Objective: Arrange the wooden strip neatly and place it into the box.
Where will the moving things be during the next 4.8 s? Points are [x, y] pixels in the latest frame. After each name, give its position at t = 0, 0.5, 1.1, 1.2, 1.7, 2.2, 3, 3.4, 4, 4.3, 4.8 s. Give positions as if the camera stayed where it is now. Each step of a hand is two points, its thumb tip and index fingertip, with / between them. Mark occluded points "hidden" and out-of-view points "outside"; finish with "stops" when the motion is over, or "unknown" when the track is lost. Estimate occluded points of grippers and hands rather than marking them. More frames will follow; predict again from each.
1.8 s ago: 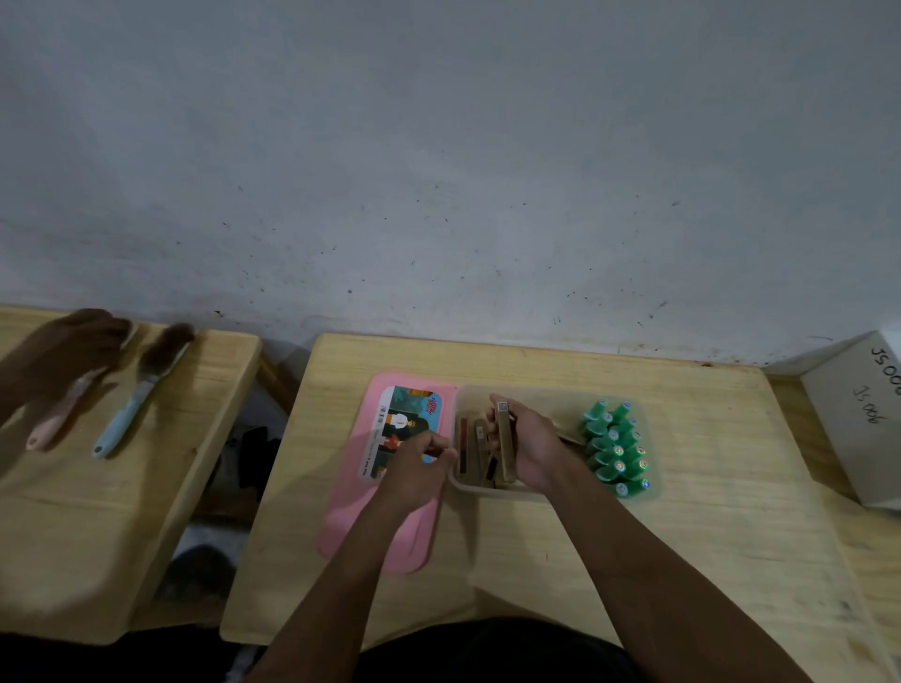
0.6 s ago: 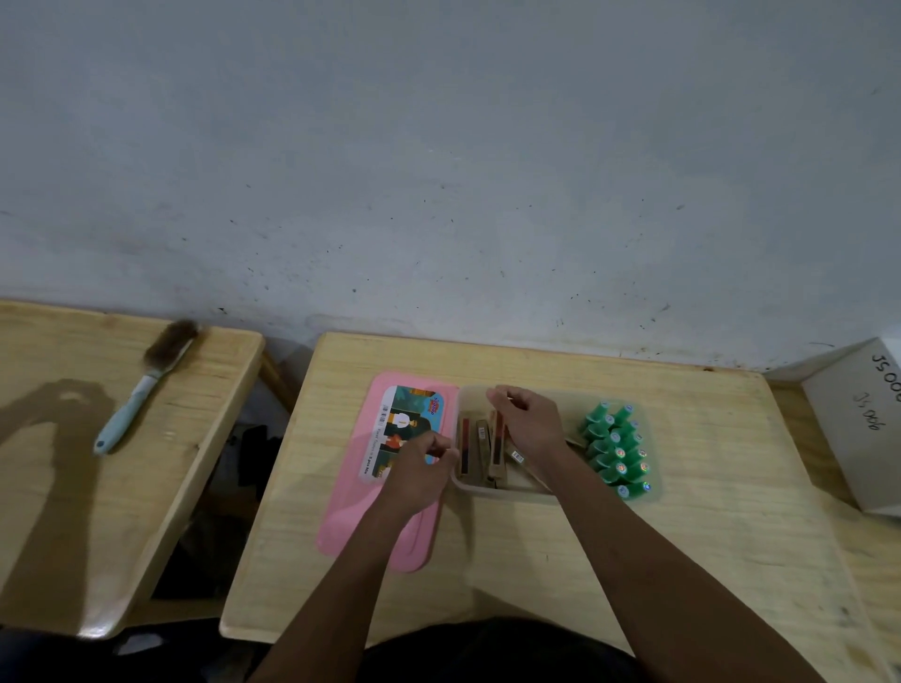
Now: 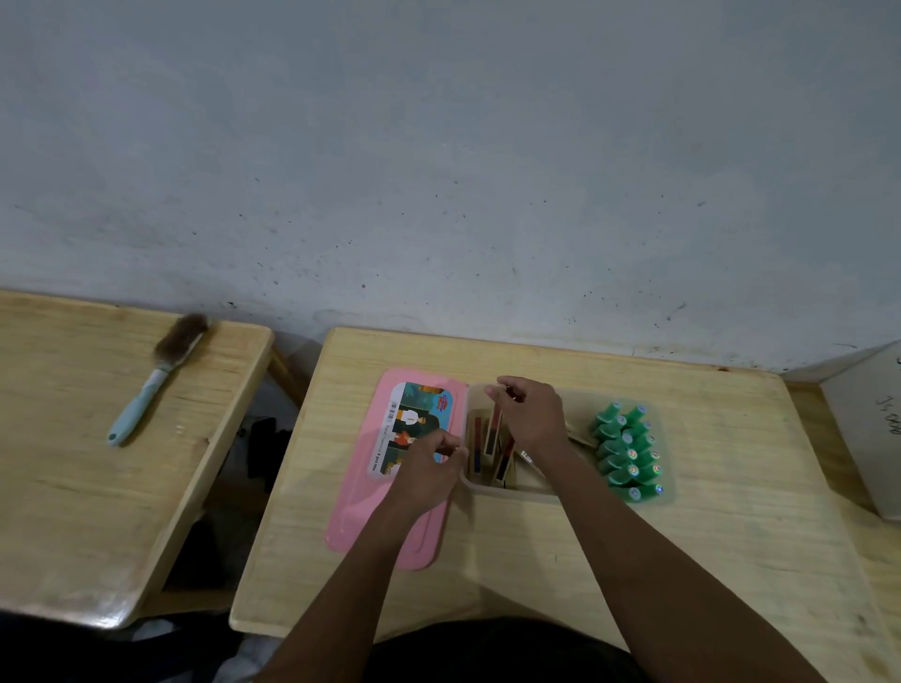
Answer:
wooden strip with red-black edge: [493, 432] [488, 438] [485, 447] stops
wooden strip with red-black edge: [503, 466] [503, 466] [503, 466] [503, 466] [503, 466] [503, 466] [503, 466] [503, 466] [497, 454] stops
right hand: [490, 385]/[500, 378] [488, 398]/[498, 390] [501, 425]/[504, 413] [499, 428]/[500, 414] [486, 421]/[487, 415] [486, 413]/[487, 412] [499, 418]/[498, 418] [498, 418]/[500, 406] [496, 422]/[496, 414] [493, 413]/[490, 407] [501, 417]/[499, 409]

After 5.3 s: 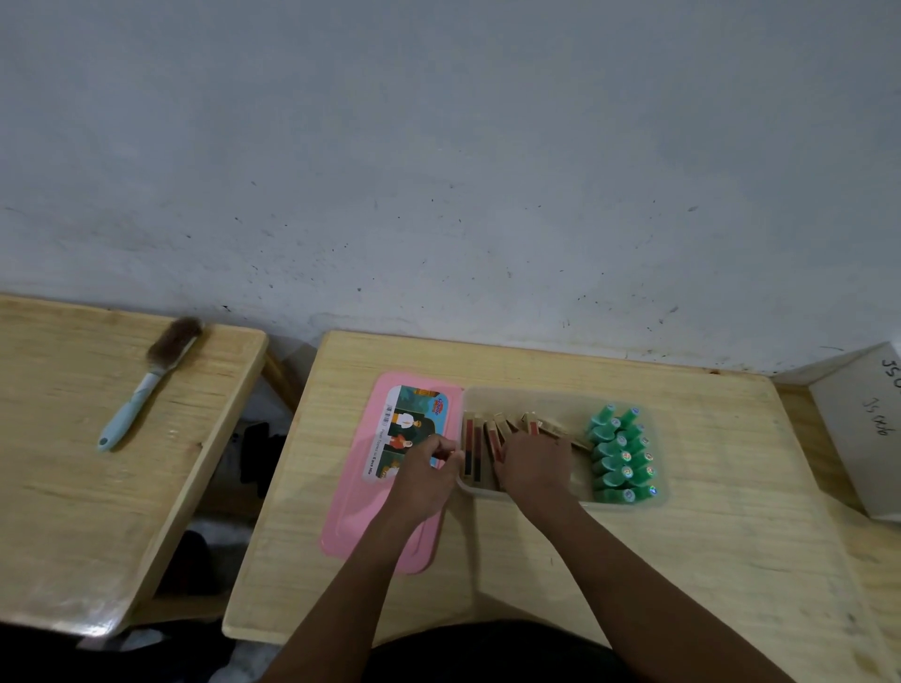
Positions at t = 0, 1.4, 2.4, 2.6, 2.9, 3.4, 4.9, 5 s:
wooden strip with red-black edge: [496, 451] [508, 455] [506, 447] [511, 441] [507, 438] [490, 447] [538, 434] [535, 438]
right hand: [509, 452]/[513, 466] [533, 449]/[515, 460] [510, 437]/[501, 442] [520, 430]/[508, 436] [509, 423]/[499, 438] [485, 435]/[495, 453] [535, 414]/[524, 429] [531, 415]/[520, 428]

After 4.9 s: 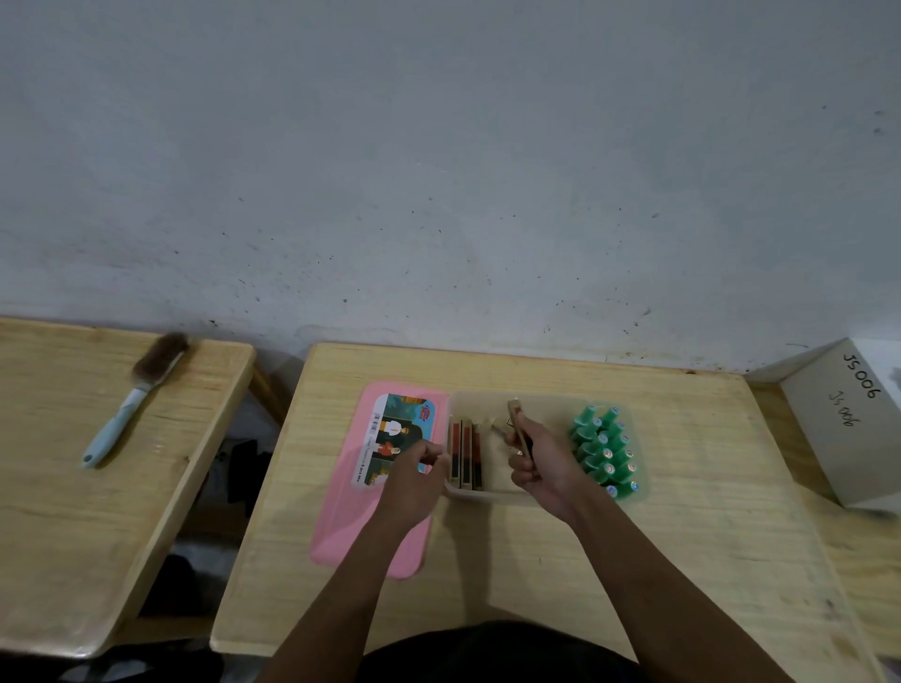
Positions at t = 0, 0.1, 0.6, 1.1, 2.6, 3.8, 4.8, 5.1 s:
wooden strip with red-black edge: [521, 434] [519, 438] [476, 454] stops
wooden strip with red-black edge: [546, 456] [546, 456] [546, 456] [510, 437] [488, 455] [491, 450] [488, 457] [488, 457]
wooden strip with red-black edge: [534, 431] [534, 431] [534, 431] [534, 431] [534, 431] [534, 431] [523, 425] [512, 428]
right hand: [518, 414]/[508, 430] [514, 416]/[504, 429] [476, 435]/[475, 457] [537, 466]/[536, 456] [495, 445]/[486, 458] [502, 440]/[502, 440] [534, 438]/[534, 425] [505, 427]/[507, 422]

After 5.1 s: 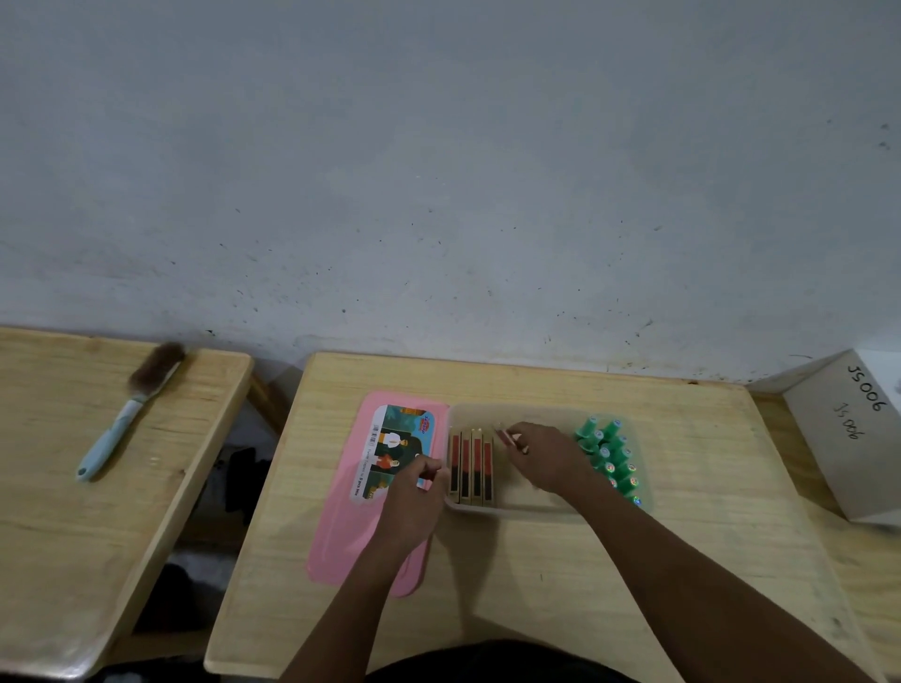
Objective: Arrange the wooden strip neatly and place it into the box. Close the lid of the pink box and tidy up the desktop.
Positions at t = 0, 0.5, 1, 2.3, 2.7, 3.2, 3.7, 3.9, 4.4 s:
pink box lid with picture label: [379, 490] [379, 490] [379, 490] [440, 373] [545, 453] [543, 469] [544, 460] stops
wooden strip with red-black edge: [512, 444] [516, 467] [499, 471] [505, 499] hidden hidden hidden hidden hidden
left hand: [445, 470]/[449, 473] [445, 471]/[449, 474] [446, 470]/[449, 476] [410, 378]/[411, 374] [420, 394]/[425, 398] [455, 438]/[450, 430] [461, 426]/[457, 423] [465, 425]/[446, 402] [474, 427]/[460, 400]
right hand: [505, 440]/[507, 434] [511, 449]/[513, 443] [514, 472]/[515, 493] [518, 426]/[510, 428] [650, 429]/[652, 415] [624, 429]/[629, 417] [623, 427]/[625, 443] [613, 430]/[624, 410] [604, 429]/[607, 410]

